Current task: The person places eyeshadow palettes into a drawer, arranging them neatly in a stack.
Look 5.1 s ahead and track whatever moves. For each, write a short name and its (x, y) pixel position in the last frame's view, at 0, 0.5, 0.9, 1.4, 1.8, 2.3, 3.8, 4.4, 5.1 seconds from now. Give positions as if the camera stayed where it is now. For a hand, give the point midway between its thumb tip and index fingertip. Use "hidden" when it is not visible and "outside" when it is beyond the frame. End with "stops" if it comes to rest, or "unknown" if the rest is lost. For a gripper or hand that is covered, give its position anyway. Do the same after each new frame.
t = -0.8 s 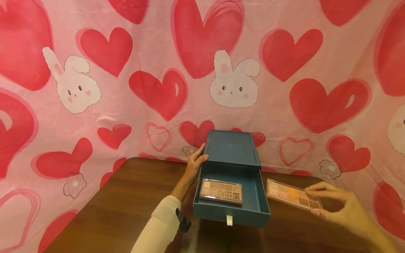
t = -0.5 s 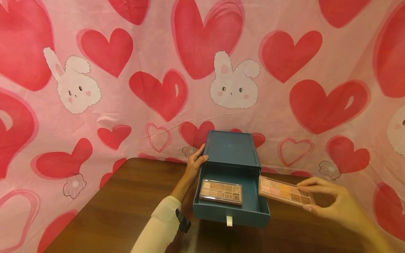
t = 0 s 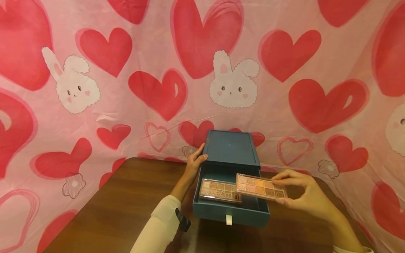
peach eyeshadow palette: (261, 188) (241, 185) (229, 185) (223, 186) (222, 186) (222, 188) (222, 188) (222, 188) (223, 181)
right hand: (277, 194) (256, 191) (242, 190) (235, 192) (234, 192) (247, 187) (231, 238) (222, 222) (223, 212)

